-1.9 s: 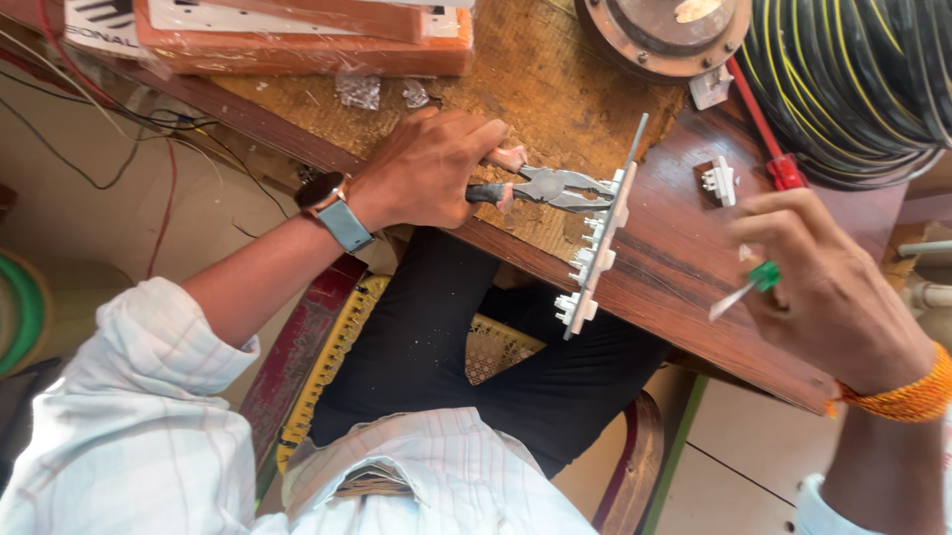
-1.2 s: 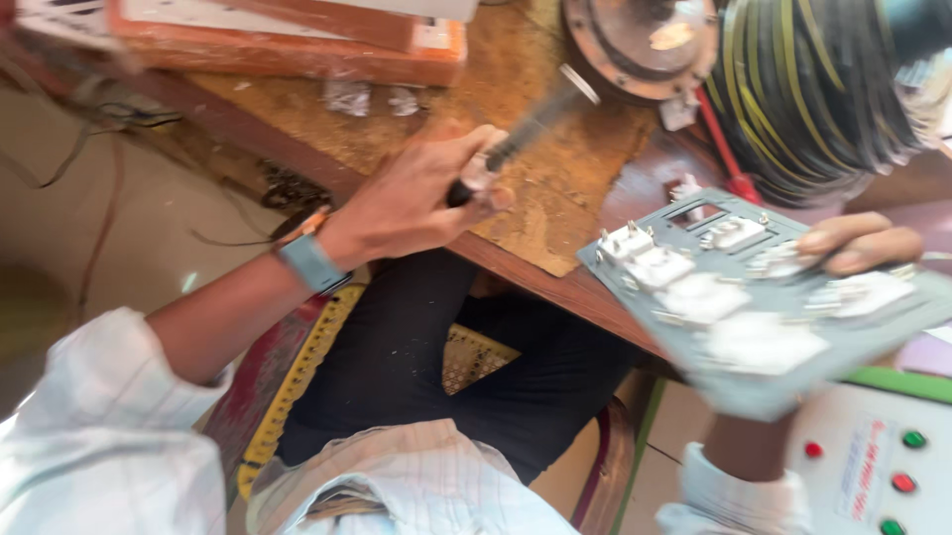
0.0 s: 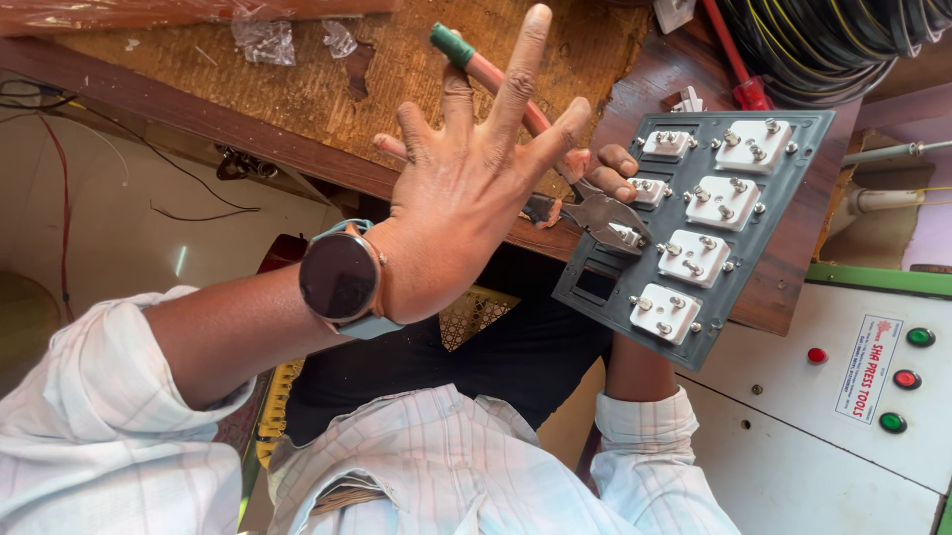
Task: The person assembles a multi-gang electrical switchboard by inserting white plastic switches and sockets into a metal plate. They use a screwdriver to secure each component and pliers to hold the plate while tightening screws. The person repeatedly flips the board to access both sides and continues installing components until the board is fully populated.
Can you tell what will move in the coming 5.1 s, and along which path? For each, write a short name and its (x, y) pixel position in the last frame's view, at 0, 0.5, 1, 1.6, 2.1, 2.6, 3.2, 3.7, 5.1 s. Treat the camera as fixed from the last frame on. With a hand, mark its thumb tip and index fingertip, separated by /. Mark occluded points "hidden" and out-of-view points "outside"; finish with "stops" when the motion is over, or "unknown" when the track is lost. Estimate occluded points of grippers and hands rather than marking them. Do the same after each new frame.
grey switchboard plate with white switches and sockets: (692, 226) (680, 203) (691, 211) (670, 191) (592, 127) (572, 134) (574, 135) (570, 135) (575, 143)
pliers with worn orange handles: (543, 178) (541, 159) (549, 166) (511, 179) (457, 146) (446, 141) stops
small green-handled screwdriver: hidden hidden hidden hidden (696, 210) (649, 211) (632, 212) (635, 201) (627, 211)
left hand: (488, 172)/(582, 97) (470, 150)/(541, 76) (496, 130)/(536, 88) (525, 144)/(471, 152) (416, 128)/(430, 126) (405, 127)/(425, 121) (422, 131)/(430, 123) (409, 129)/(423, 123) (406, 139)/(422, 124)
right hand: (694, 170)/(643, 162) (682, 161)/(632, 144) (674, 150)/(625, 124) (661, 153)/(628, 114) (680, 215)/(696, 188) (640, 217)/(661, 210) (628, 218)/(650, 201) (646, 211)/(657, 193) (633, 204)/(625, 193)

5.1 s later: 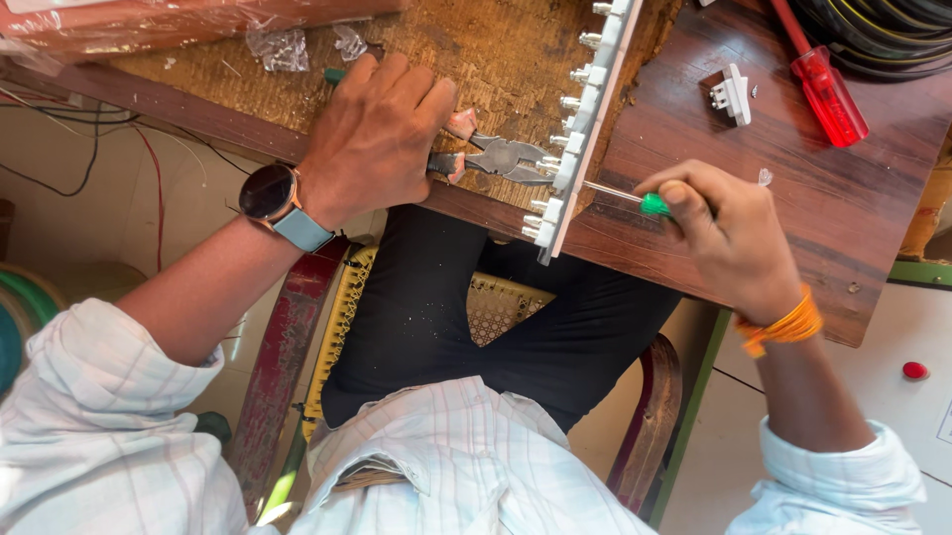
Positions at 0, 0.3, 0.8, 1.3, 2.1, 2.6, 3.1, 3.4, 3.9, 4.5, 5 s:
grey switchboard plate with white switches and sockets: (585, 131) (585, 129) (584, 123) (585, 124) (588, 118) (588, 118) (586, 125) (579, 129) (580, 117) (554, 131) (826, 143)
pliers with worn orange handles: (448, 144) (446, 145) (448, 138) (448, 145) (448, 142) (449, 143) (453, 145) (453, 143) (449, 142) (420, 142) (383, 88)
small green-handled screwdriver: (643, 201) (640, 197) (633, 184) (633, 208) (636, 197) (635, 197) (637, 194) (635, 193) (639, 193) (511, 224) (836, 203)
left hand: (411, 142)/(421, 126) (408, 138)/(419, 126) (407, 130)/(421, 120) (412, 135)/(421, 127) (406, 132)/(421, 125) (409, 132)/(422, 124) (411, 138)/(426, 124) (409, 143)/(426, 120) (419, 137)/(429, 117) (410, 128)/(417, 108) (423, 116)/(376, 50)
right hand: (648, 193)/(641, 181) (630, 211)/(637, 184) (639, 187)/(630, 174) (635, 220)/(629, 188) (652, 208)/(631, 183) (650, 209)/(628, 180) (659, 193)/(618, 173) (655, 197)/(623, 179) (649, 205)/(636, 178) (556, 216)/(537, 183) (942, 152)/(867, 123)

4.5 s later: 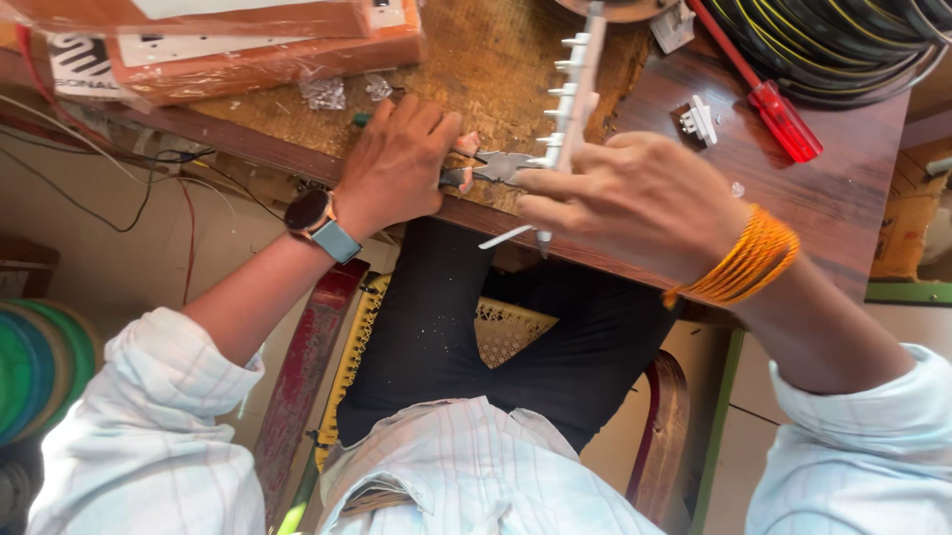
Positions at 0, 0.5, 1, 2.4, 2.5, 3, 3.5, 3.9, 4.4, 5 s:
grey switchboard plate with white switches and sockets: (570, 122) (770, 143) (643, 143) (661, 125) stops
pliers with worn orange handles: (454, 160) (424, 117) (421, 109) (458, 99) stops
small green-handled screwdriver: (528, 227) (801, 214) (731, 186) hidden hidden (651, 207) (658, 211) (662, 224) (645, 209) (712, 222)
small clear plastic packet of screws: (323, 92) (323, 92) (323, 92) (525, 146) (559, 153) (608, 165) (637, 171) (655, 204) (640, 194) (581, 192)
left hand: (439, 159)/(446, 142) (450, 150)/(414, 98) (446, 103)/(439, 81) (516, 157)/(534, 135) (558, 158)/(576, 138) (603, 181)/(614, 150) (617, 177)/(648, 151) (642, 220)/(690, 183) (639, 207)/(664, 176) (577, 197)/(579, 187)
right hand: (566, 220)/(549, 192) (876, 166)/(816, 149) (748, 138)/(721, 143) (726, 180)/(710, 172) (694, 195)/(681, 181) (643, 199)/(641, 186) (649, 202)/(650, 184) (658, 206)/(663, 201) (635, 205)/(652, 199) (683, 205)/(661, 198)

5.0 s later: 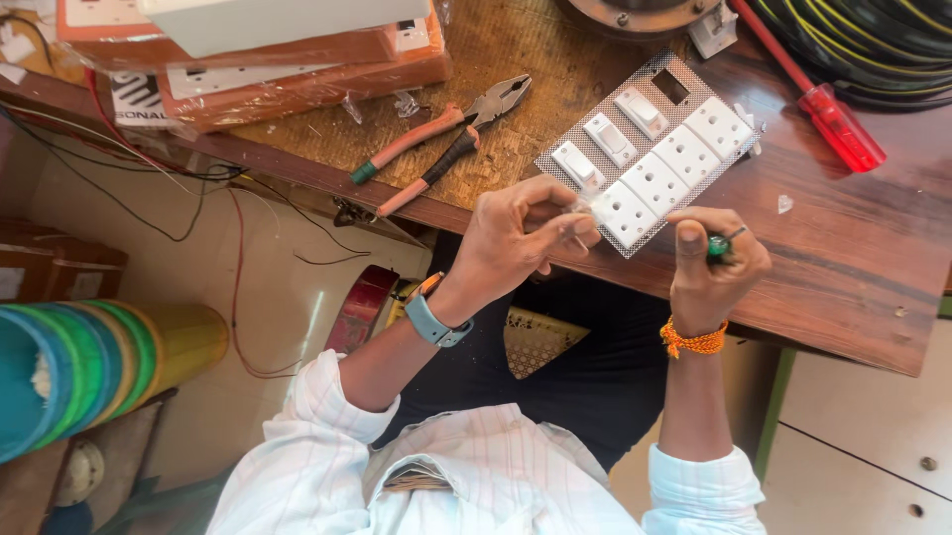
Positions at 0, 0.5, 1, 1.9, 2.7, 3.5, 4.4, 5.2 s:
small green-handled screwdriver: (724, 241) (648, 224) (655, 219) (680, 214) (692, 205) (730, 203) (824, 182) (873, 201)
small clear plastic packet of screws: (586, 213) (600, 236) (601, 239) (677, 150) (668, 164) (710, 168) hidden hidden
left hand: (579, 218)/(583, 208) (602, 246)/(595, 215) (594, 231)/(604, 221) (649, 151)/(675, 122) (649, 164)/(651, 149) (681, 175)/(693, 151) (611, 48)/outside (514, 400)/(571, 344)
right hand: (688, 224)/(674, 215) (602, 227)/(611, 202) (614, 222)/(624, 227) (703, 169)/(674, 144) (668, 185)/(666, 148) (722, 187)/(721, 169) (780, 182)/(773, 174) (829, 183)/(828, 177)

